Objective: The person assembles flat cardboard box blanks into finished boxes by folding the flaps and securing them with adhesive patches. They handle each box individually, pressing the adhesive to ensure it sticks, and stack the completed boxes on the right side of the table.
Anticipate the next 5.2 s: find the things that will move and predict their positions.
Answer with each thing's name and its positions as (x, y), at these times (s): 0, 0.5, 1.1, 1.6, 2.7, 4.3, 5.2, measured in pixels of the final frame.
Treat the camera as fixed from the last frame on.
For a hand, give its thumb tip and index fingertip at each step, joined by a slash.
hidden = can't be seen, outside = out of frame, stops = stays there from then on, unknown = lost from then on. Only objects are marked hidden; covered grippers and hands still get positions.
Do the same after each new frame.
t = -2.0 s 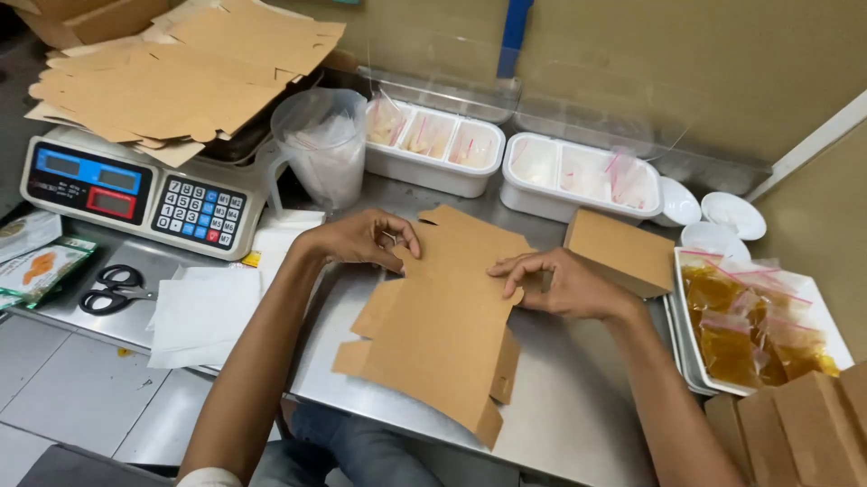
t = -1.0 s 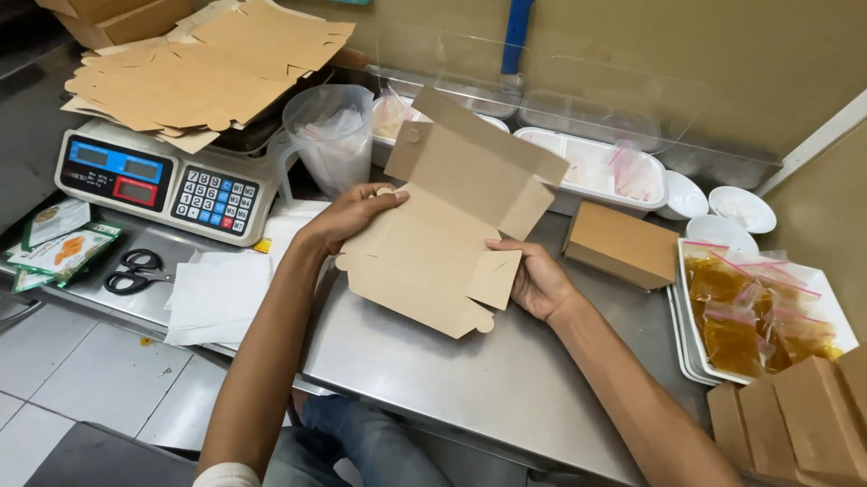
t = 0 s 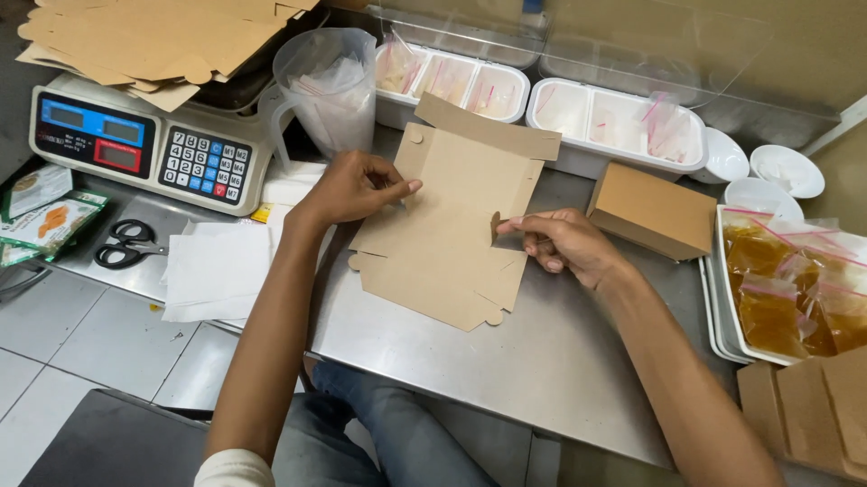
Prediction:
brown cardboard box blank: (454, 214) (453, 217) (455, 228) (463, 243) (464, 262) (456, 268) (454, 266)
left hand: (417, 193)/(409, 195) (418, 182)/(419, 204) (423, 191)/(420, 205) (426, 292)/(416, 245) unknown
right hand: (512, 221)/(502, 231) (505, 235)/(492, 232) (514, 235)/(502, 228) (520, 301)/(534, 259) (503, 276)/(510, 302) (498, 330)/(494, 231) (497, 337)/(489, 231)

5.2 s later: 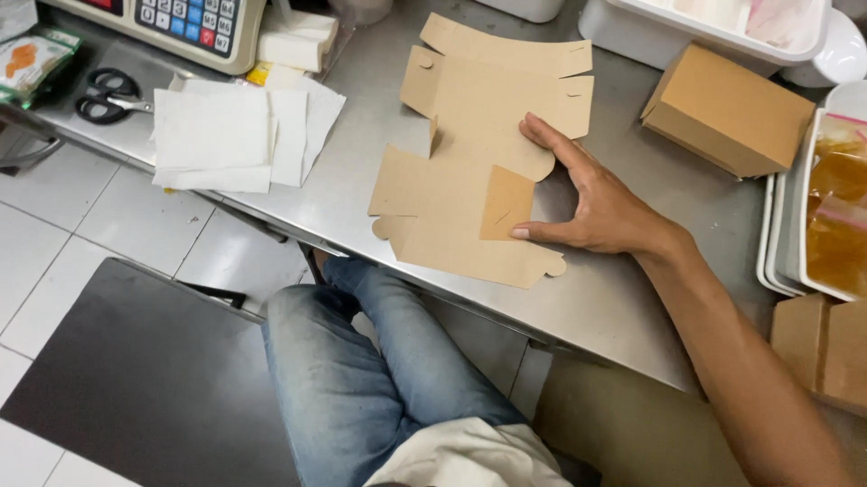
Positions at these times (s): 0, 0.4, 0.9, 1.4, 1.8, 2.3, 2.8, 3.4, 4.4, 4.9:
brown cardboard box blank: (481, 156) (485, 151) (486, 159) (469, 167) (471, 167) stops
left hand: outside/(554, 439) (499, 260)/(509, 216) (498, 242)/(497, 205) (475, 246)/(477, 219) (473, 247)/(477, 217) (458, 240)/(453, 240) (383, 332)/(384, 333) (327, 289)/(329, 291) (323, 283)/(327, 295) (401, 323)/(404, 309)
right hand: (519, 240)/(528, 117) (519, 235)/(532, 118) (522, 210)/(536, 116) (515, 209)/(523, 130) (507, 235)/(521, 128) (506, 245)/(521, 130) (505, 251)/(523, 132) (505, 259)/(523, 129) (501, 252)/(522, 133) (503, 269)/(524, 130)

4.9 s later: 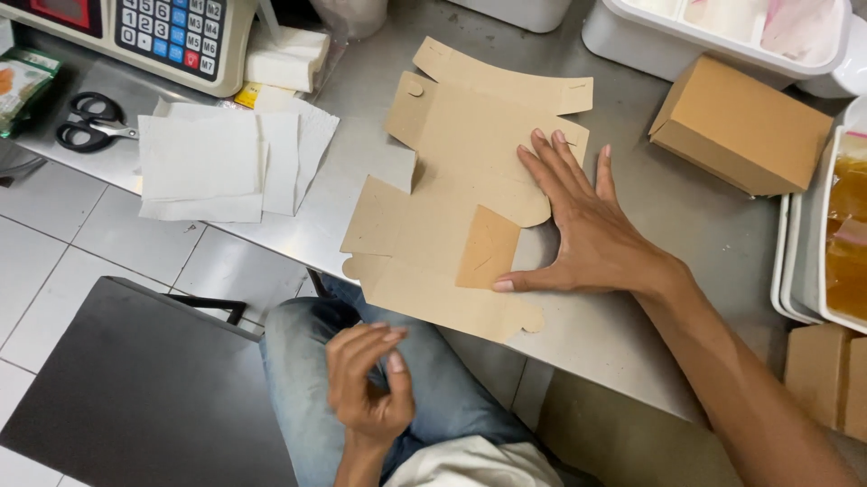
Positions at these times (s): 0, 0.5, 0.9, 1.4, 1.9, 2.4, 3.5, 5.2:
brown cardboard box blank: (470, 189) (465, 193) (463, 195) (465, 196) (467, 199) (490, 210) (506, 212) (509, 218)
left hand: (393, 351)/(397, 337) (472, 294)/(472, 265) (470, 295)/(471, 266) (395, 264)/(329, 212) (421, 283)/(376, 230) (512, 340)/(492, 282) (471, 263)/(432, 166) (470, 268)/(413, 150)
right hand: (499, 291)/(519, 147) (512, 223)/(514, 151) (500, 252)/(513, 150) (498, 286)/(516, 149) (488, 285)/(518, 147) (484, 256)/(523, 140) (481, 257)/(516, 147) unknown

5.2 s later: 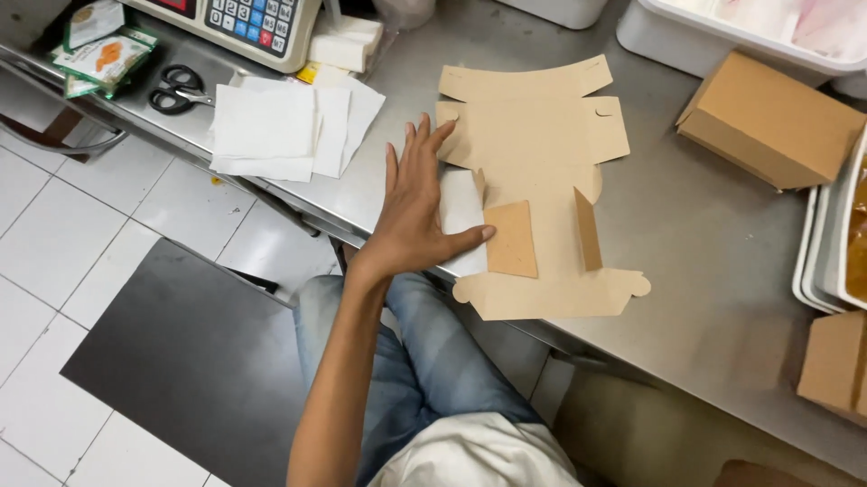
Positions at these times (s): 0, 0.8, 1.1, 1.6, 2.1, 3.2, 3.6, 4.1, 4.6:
left hand: (496, 235)/(453, 121) (501, 266)/(459, 123) (502, 269)/(458, 126) (494, 215)/(450, 120) (502, 235)/(457, 125) (494, 214)/(450, 123) (496, 239)/(455, 124) (497, 260)/(459, 125) (497, 269)/(462, 128)

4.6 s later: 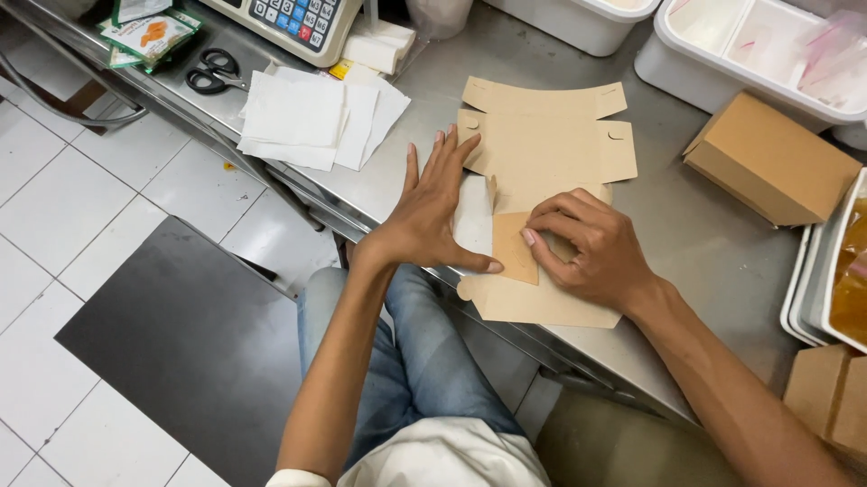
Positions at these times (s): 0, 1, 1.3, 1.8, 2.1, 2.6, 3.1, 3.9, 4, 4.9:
left hand: (500, 275)/(480, 138) (498, 218)/(472, 137) (501, 240)/(476, 137) (495, 266)/(483, 141) (497, 267)/(484, 141) (501, 220)/(480, 137) (501, 233)/(480, 136) (509, 266)/(485, 137) (509, 268)/(486, 138) (483, 246)/(525, 177)
right hand: (528, 231)/(529, 234) (526, 230)/(528, 230) (527, 228)/(528, 229) (539, 220)/(537, 220) (546, 217)/(544, 219) (538, 229)/(533, 223) (530, 236)/(528, 233) (529, 231)/(530, 230) (529, 231)/(530, 230) (622, 252)/(559, 234)

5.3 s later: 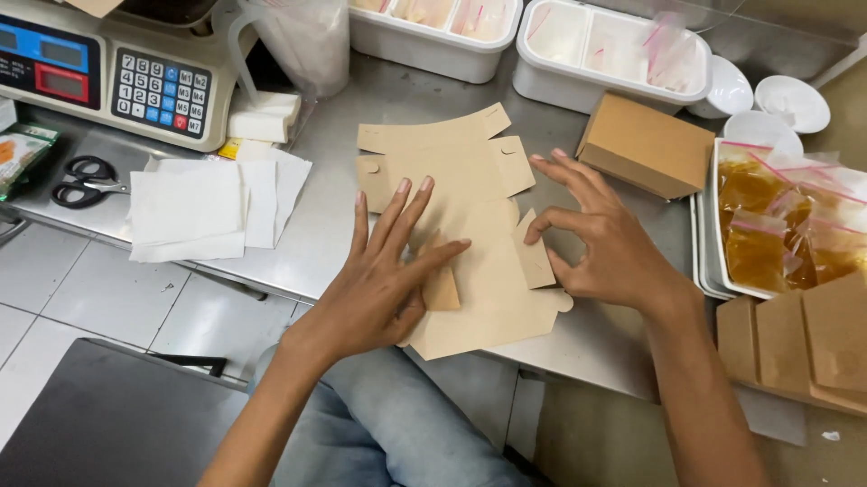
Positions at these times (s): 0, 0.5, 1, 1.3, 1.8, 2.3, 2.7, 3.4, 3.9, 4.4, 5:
brown cardboard box blank: (463, 230) (482, 263) (438, 234) (441, 242) (437, 277) (435, 286) (413, 294) (397, 288) stops
left hand: (404, 291)/(461, 244) (388, 295)/(386, 290) (322, 267)/(296, 255) (324, 234)/(315, 233) (355, 223)/(350, 215) (385, 230)/(367, 177) (460, 283)/(457, 213) (450, 317)/(461, 250) stops
right hand: (547, 246)/(533, 247) (591, 236)/(571, 219) (555, 242)/(526, 212) (557, 236)/(528, 210) (518, 235)/(506, 227) (510, 242)/(533, 265) (489, 243)/(481, 244) (489, 245)/(494, 216) (482, 248)/(488, 210) (467, 275)/(483, 206) (457, 300)/(479, 204)

